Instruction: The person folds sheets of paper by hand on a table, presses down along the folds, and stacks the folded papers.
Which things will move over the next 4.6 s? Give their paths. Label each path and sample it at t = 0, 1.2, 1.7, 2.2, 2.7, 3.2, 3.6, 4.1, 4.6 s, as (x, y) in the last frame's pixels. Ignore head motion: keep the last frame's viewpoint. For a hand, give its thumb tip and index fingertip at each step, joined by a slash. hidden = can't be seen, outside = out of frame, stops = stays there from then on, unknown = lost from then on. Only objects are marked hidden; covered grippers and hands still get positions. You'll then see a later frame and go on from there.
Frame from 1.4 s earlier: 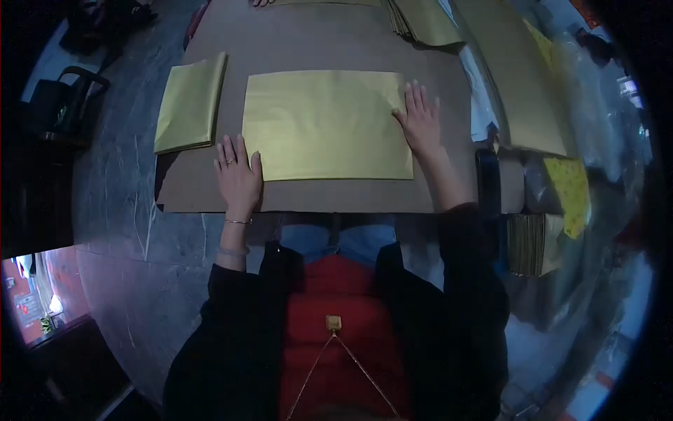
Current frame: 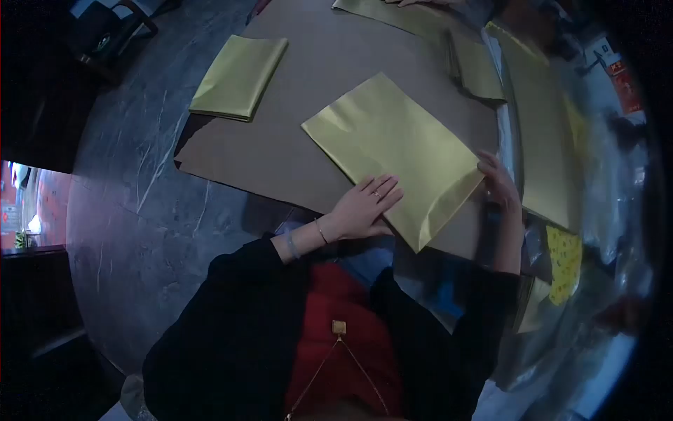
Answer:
folded gold paper sheet: (391, 156) (374, 188) (380, 192) (377, 197) (386, 160) stops
left hand: (390, 230)/(402, 190) (323, 218)/(352, 209) (320, 206)/(350, 205) (323, 207)/(342, 172) (332, 181)/(325, 179) (330, 166)/(315, 171) (329, 164)/(318, 165) (365, 146)/(361, 114) (369, 147)/(362, 116)
right hand: (478, 161)/(475, 151) (353, 109)/(349, 88) (444, 241)/(431, 201) (416, 240)/(405, 219) (428, 193)/(430, 200) (431, 182)/(436, 195) stops

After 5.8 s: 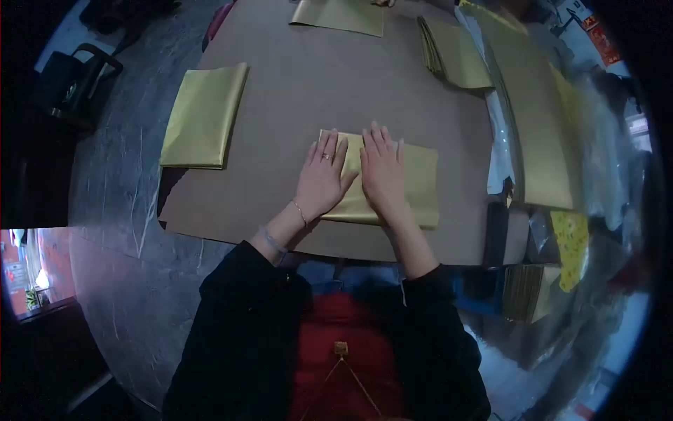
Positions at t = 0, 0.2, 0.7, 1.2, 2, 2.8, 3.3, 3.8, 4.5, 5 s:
left hand: (355, 173)/(342, 140) (354, 174)/(339, 139) (353, 171)/(338, 137) (352, 170)/(338, 136) (350, 168)/(338, 136) (349, 170)/(338, 137) (346, 167)/(339, 137) (347, 168)/(335, 137) (343, 166)/(330, 135) (345, 168)/(327, 135)
right hand: (365, 151)/(368, 131) (359, 153)/(362, 133) (359, 154)/(364, 132) (361, 166)/(360, 141) (358, 167)/(356, 142) (358, 168)/(355, 142) (360, 163)/(371, 139) (406, 163)/(428, 150) (344, 159)/(353, 135) (409, 174)/(426, 154)

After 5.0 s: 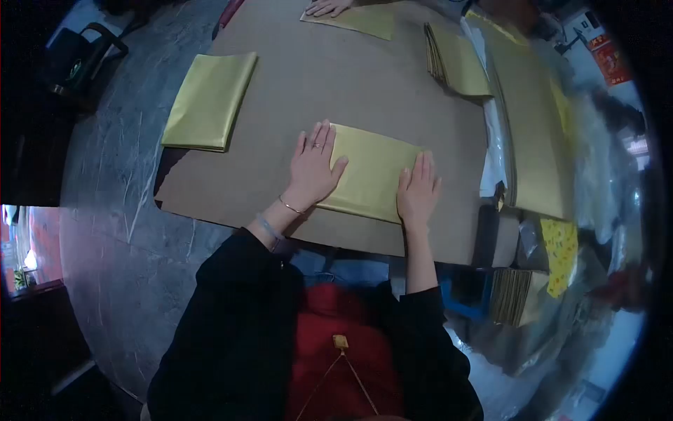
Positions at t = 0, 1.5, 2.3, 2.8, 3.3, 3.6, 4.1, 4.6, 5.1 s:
left hand: (345, 160)/(330, 127) (316, 170)/(332, 135) unknown
right hand: (406, 171)/(423, 153) (299, 161)/(313, 131) (427, 198)/(443, 178) (332, 169)/(345, 140) (364, 184)/(383, 161) (427, 198)/(447, 182) (365, 152)/(380, 132) (395, 168)/(416, 149) (363, 192)/(378, 169)

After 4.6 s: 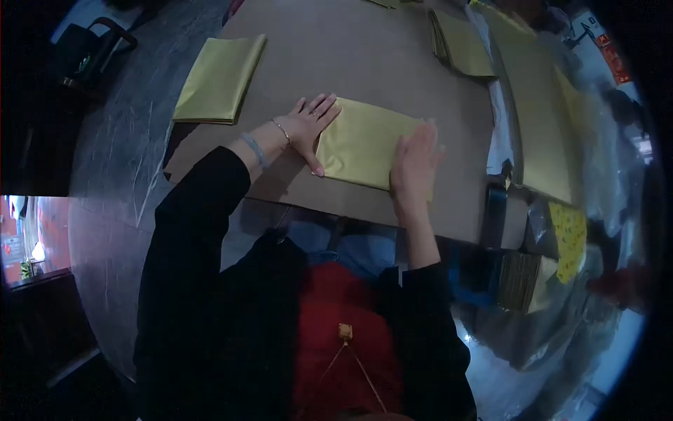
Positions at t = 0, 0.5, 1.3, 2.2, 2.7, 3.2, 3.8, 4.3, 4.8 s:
folded gold paper sheet: (376, 146) (376, 147) (379, 154) (225, 71) (224, 78) stops
left hand: (313, 176)/(337, 106) (315, 176)/(337, 108) (345, 128)/(339, 114) (189, 78)/(190, 74) (186, 89)/(186, 88) (202, 84)/(198, 70) (253, 106)/(235, 82) (340, 117)/(350, 95) (449, 155)/(462, 144)
right hand: (401, 139)/(420, 122) (369, 163)/(384, 141) (396, 209)/(387, 197) (368, 197)/(362, 187) (371, 198)/(362, 190) (370, 197)/(361, 189) (371, 198)/(363, 189) (530, 193)/(539, 180) (531, 187)/(533, 173)

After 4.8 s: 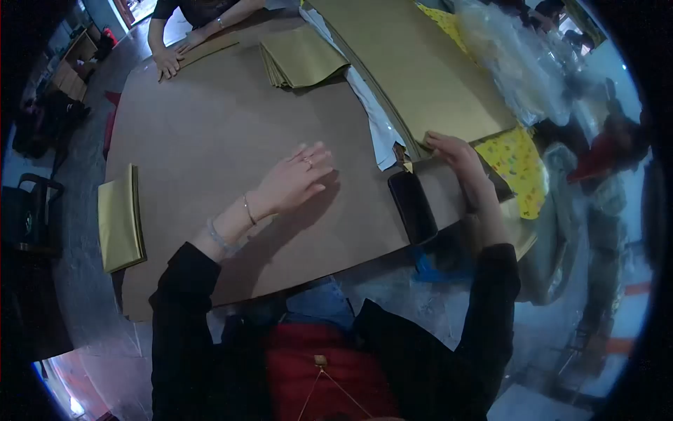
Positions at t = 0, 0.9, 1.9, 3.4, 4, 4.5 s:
left hand: (318, 188)/(326, 168) (422, 133)/(420, 131) (421, 130)/(421, 127) (420, 130)/(419, 127) (420, 133)/(419, 130) (425, 124)/(427, 118)
right hand: (436, 153)/(429, 139) (436, 143)/(439, 129) (436, 143)/(440, 136) (438, 140)/(437, 137) (441, 139)/(445, 133) (450, 133)/(452, 127)

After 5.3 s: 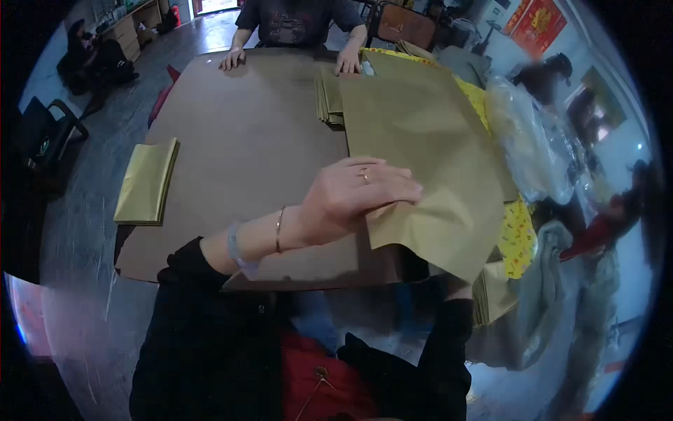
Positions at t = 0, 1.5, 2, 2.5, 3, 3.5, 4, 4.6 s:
large gold paper sheet with pale back: (423, 153) (238, 183) (258, 175) (266, 167) (270, 176) (274, 182) (260, 181) (262, 209)
left hand: (397, 210)/(413, 194) (128, 50)/(132, 48) (177, 69)/(175, 73) (180, 73)/(178, 78) (195, 130)/(195, 132) (196, 130)/(195, 127) (174, 170)/(191, 177) (177, 236)/(179, 229)
right hand: (484, 214)/(489, 203) (370, 119)/(364, 110) (344, 112)/(339, 112) (353, 81)/(354, 76) (366, 67)/(367, 62) (393, 110)/(391, 103) (378, 183)/(376, 173) (380, 223)/(387, 209)

